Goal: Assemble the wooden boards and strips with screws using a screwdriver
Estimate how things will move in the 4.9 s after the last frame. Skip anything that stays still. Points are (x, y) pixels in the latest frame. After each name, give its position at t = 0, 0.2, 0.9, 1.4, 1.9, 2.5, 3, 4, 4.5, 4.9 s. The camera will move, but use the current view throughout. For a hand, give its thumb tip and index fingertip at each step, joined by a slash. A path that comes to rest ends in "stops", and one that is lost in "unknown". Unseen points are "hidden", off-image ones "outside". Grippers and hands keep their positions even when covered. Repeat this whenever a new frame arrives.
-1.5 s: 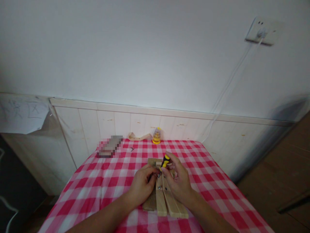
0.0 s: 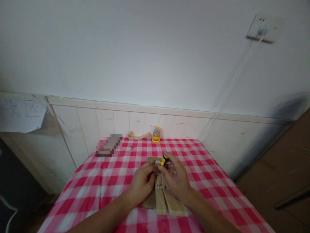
yellow and black screwdriver: (164, 161) (163, 161) (164, 160) (165, 159) (169, 164) (164, 170) (166, 171) stops
left hand: (154, 173)/(160, 174) (154, 173)/(159, 175) (153, 173)/(157, 173) (153, 173)/(156, 174) (154, 183)/(158, 185) (157, 186)/(157, 191) (158, 186)/(159, 191) (158, 186)/(159, 190) (157, 185)/(158, 191) (157, 185)/(160, 188)
right hand: (162, 165)/(163, 152) (163, 166)/(164, 152) (164, 166)/(164, 152) (164, 164)/(165, 151) (166, 169)/(171, 153) (164, 176)/(165, 161) (165, 173)/(169, 164) (165, 173)/(164, 160) (161, 173)/(165, 161) (167, 172)/(167, 158)

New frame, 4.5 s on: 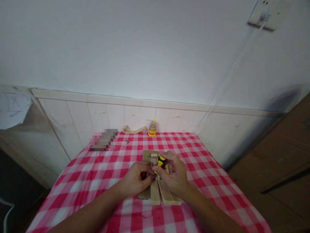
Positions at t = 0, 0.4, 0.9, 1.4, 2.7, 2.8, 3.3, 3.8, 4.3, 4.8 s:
yellow and black screwdriver: (160, 163) (161, 162) (160, 162) (164, 158) (162, 154) stops
left hand: (152, 177)/(152, 182) (152, 177)/(155, 180) (151, 176)/(155, 180) (150, 171)/(152, 172) (150, 168)/(156, 168) (150, 169)/(156, 167) (150, 169)/(155, 167) (151, 169)/(155, 168) (150, 165)/(154, 165) (148, 165)/(153, 166)
right hand: (155, 165)/(159, 154) (161, 164)/(161, 151) (158, 164)/(161, 153) (161, 159)/(166, 149) (158, 155)/(163, 145) (158, 156)/(162, 145) (159, 157)/(161, 144) stops

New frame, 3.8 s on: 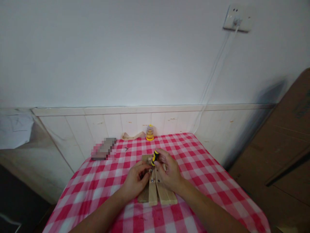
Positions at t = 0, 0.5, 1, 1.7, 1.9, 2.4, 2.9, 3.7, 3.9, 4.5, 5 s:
yellow and black screwdriver: (155, 157) (157, 156) (155, 157) (155, 158) (155, 158) (154, 158) (155, 158) (155, 159) (157, 158) (153, 164) (153, 164)
left hand: (149, 172)/(153, 171) (148, 169)/(152, 169) (146, 169)/(150, 169) (146, 170)/(152, 169) (146, 169)/(152, 169) (146, 170)/(151, 169) (148, 171)/(151, 170) (150, 171)/(148, 171) (152, 174)/(150, 175) (153, 177)/(153, 180) (154, 177)/(154, 180)
right hand: (156, 162)/(155, 149) (155, 161)/(157, 149) (156, 161)/(156, 149) (156, 162)/(157, 151) (156, 162)/(156, 150) (156, 162)/(154, 150) (154, 162)/(154, 151) (155, 161)/(154, 149) (156, 164)/(157, 150) (155, 169)/(153, 156) (153, 169)/(152, 155)

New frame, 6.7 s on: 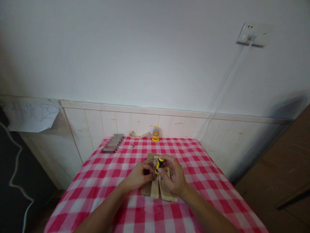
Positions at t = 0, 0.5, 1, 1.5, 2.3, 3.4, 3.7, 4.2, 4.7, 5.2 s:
yellow and black screwdriver: (159, 164) (160, 165) (161, 161) (165, 153) (163, 152) (161, 153) stops
left hand: (157, 176)/(156, 177) (156, 170)/(155, 170) (155, 171)/(157, 167) stops
right hand: (159, 168)/(160, 157) (161, 167)/(160, 156) (160, 164)/(162, 153) (164, 155)/(168, 146) (163, 154)/(165, 143) (159, 156)/(162, 145) (160, 157)/(161, 146) (160, 156)/(160, 145) (159, 157)/(161, 146) (161, 158)/(160, 147)

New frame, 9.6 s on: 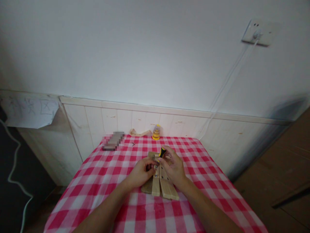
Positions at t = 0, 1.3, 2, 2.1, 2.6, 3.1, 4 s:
yellow and black screwdriver: (162, 153) (164, 156) (160, 163) stops
left hand: (156, 169)/(159, 167) (157, 170)/(156, 166) (158, 174)/(157, 176) stops
right hand: (160, 157)/(161, 146) (162, 160)/(165, 148) (160, 166)/(161, 154) (161, 166)/(160, 154) (161, 166)/(159, 154) (157, 165)/(161, 155) (161, 165)/(161, 155)

